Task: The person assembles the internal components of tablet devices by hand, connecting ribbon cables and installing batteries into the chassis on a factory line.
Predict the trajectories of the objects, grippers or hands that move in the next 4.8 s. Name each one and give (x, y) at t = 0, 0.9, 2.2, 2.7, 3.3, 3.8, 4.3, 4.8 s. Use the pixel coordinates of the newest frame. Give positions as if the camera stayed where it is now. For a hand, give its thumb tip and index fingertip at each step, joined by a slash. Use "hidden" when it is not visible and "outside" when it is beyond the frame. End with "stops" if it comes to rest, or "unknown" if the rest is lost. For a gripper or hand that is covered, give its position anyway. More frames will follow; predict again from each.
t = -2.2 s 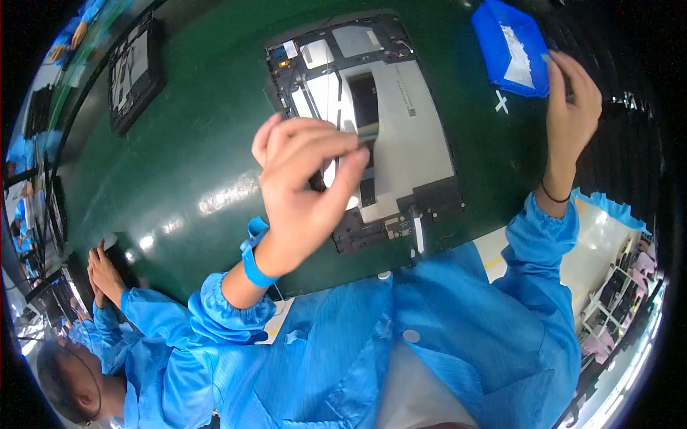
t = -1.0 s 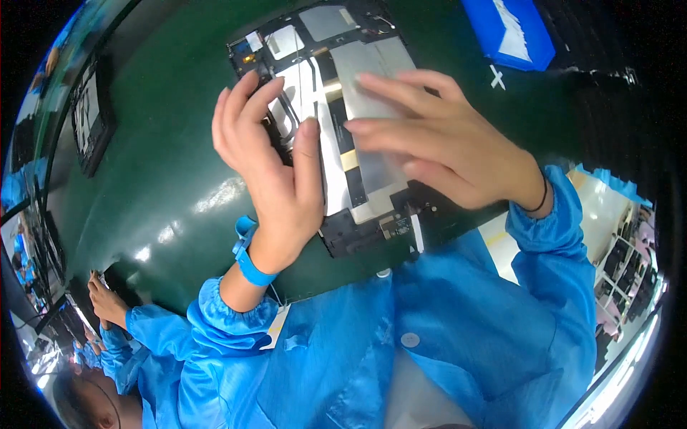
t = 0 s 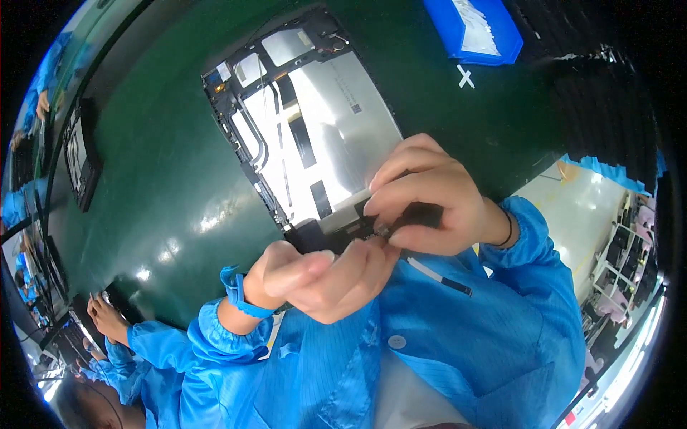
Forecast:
open tablet chassis: (306, 134) (306, 134) (306, 134) (306, 134) (306, 134) (306, 134) (323, 111) (219, 1)
left hand: (359, 241)/(391, 244) (341, 160)/(333, 155) (345, 142)/(336, 139) (345, 143)/(329, 141) (342, 137)/(321, 91) (348, 124)/(299, 69) (251, 178)/(237, 125) (201, 122)/(177, 105)
right hand: (396, 229)/(382, 218) (497, 46)/(491, 27) (389, 198)/(384, 186) (387, 202)/(382, 190) (387, 213)/(367, 178) (398, 207)/(373, 164) (389, 120)/(390, 61) outside

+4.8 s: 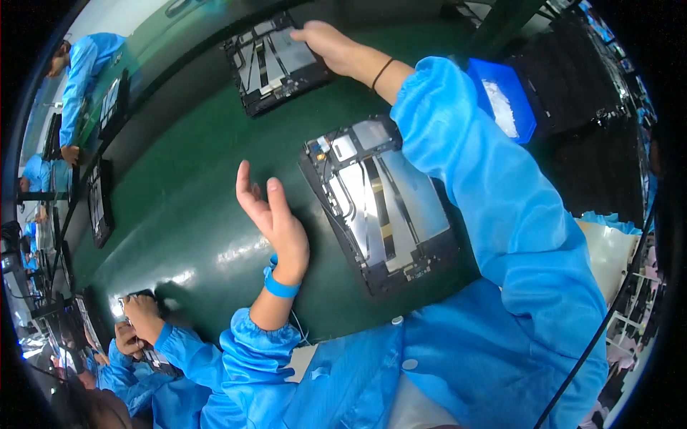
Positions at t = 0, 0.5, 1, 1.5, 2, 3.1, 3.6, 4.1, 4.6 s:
open tablet chassis: (276, 64) (118, 170) stops
left hand: (267, 181)/(245, 160) (370, 222)/(368, 212) (369, 268)/(377, 275) (373, 216)/(361, 209) (375, 209)/(367, 205) (395, 258)/(406, 254) (395, 276)/(409, 271) (398, 223)/(406, 211) (394, 216)/(393, 213)
right hand: (289, 41)/(292, 36) (420, 203)/(407, 198) (389, 252)/(390, 244) (513, 115)/(516, 105) (415, 271)/(400, 264) (414, 243)/(413, 234) (418, 227)/(420, 224) (506, 127)/(505, 117) (423, 253)/(419, 242)

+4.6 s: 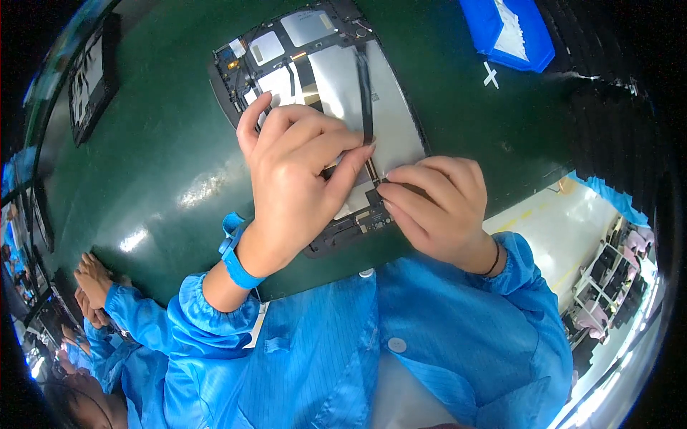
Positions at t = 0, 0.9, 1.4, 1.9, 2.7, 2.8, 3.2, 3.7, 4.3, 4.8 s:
open tablet chassis: (324, 123) (324, 123) (324, 123) (324, 123) (324, 123) (292, 129) (301, 130) (282, 112) (101, 34) (107, 34)
left hand: (357, 150)/(355, 146) (356, 142)/(345, 141) (355, 139)/(345, 138) (341, 143)/(331, 143) (329, 125)/(297, 73) (326, 125)/(288, 70) (334, 127)/(295, 74) (242, 141)/(200, 107) (186, 94)/(155, 89) (252, 64)/(250, 52)

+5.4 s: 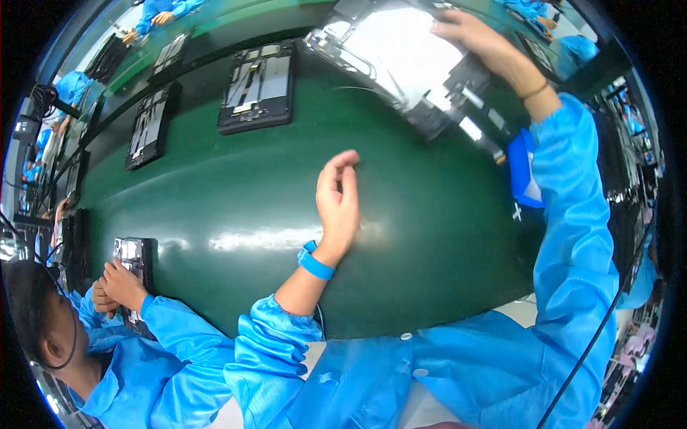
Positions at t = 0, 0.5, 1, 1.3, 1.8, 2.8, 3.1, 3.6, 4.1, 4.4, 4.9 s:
open tablet chassis: (403, 59) (433, 204) (429, 210) stops
left hand: (349, 168)/(352, 156) (409, 265)/(383, 227) (435, 296)/(444, 296) (426, 280)/(437, 277) (431, 275)/(440, 270) (421, 217)/(421, 210) (416, 210)/(417, 182) (409, 210)/(419, 184) (452, 278)/(465, 274) (444, 277)/(455, 274) (445, 278)/(451, 276)
right hand: (431, 33)/(424, 22) (473, 209)/(471, 181) (462, 260)/(456, 247) (450, 264)/(444, 255) (475, 211)/(474, 208) (443, 288)/(436, 269) (443, 263)/(432, 238) (467, 273)/(451, 266) (456, 272)/(459, 262) (459, 265)/(459, 256) (459, 267)/(461, 260)

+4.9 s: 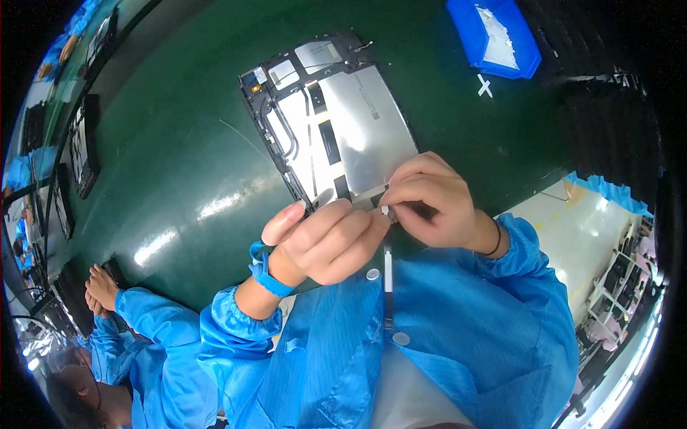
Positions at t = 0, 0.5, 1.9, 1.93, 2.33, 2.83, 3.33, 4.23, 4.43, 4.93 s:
left hand: (365, 227)/(374, 223) (370, 231)/(375, 231) (355, 154)/(349, 153) (356, 154)/(350, 153) (356, 154)/(350, 155) (354, 155)/(346, 152) (351, 157)/(343, 152) (357, 152)/(348, 122) (349, 148)/(340, 105) (338, 145)/(328, 102)
right hand: (395, 202)/(388, 196) (396, 214)/(394, 197) (393, 207)/(387, 195) (393, 207)/(386, 195) (389, 201)/(387, 193) (388, 200)/(386, 191) (387, 203)/(384, 194) (379, 239)/(385, 189) (386, 248)/(386, 195) (391, 195)/(380, 150)

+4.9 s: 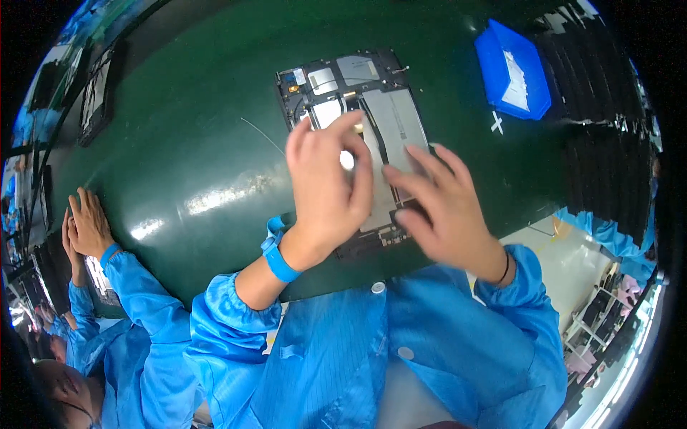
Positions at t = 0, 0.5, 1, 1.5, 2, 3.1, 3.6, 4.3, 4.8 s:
open tablet chassis: (362, 152) (362, 152) (320, 99) (201, 6) stops
open tablet chassis: hidden hidden outside outside outside (432, 111) (426, 119) stops
left hand: (358, 161)/(358, 115) (377, 187)/(369, 112) (256, 127)/(217, 101) (337, 121)/(313, 78) (374, 118)/(372, 86) (407, 166)/(361, 131) (440, 159)/(437, 146) (451, 207)/(467, 203) (424, 127)/(422, 120)
right hand: (401, 217)/(397, 171) (430, 176)/(436, 133) (402, 109)/(397, 64) outside outside (464, 100)/(451, 74) (480, 146)/(473, 130) (465, 135)/(466, 132) (540, 78)/(544, 66)

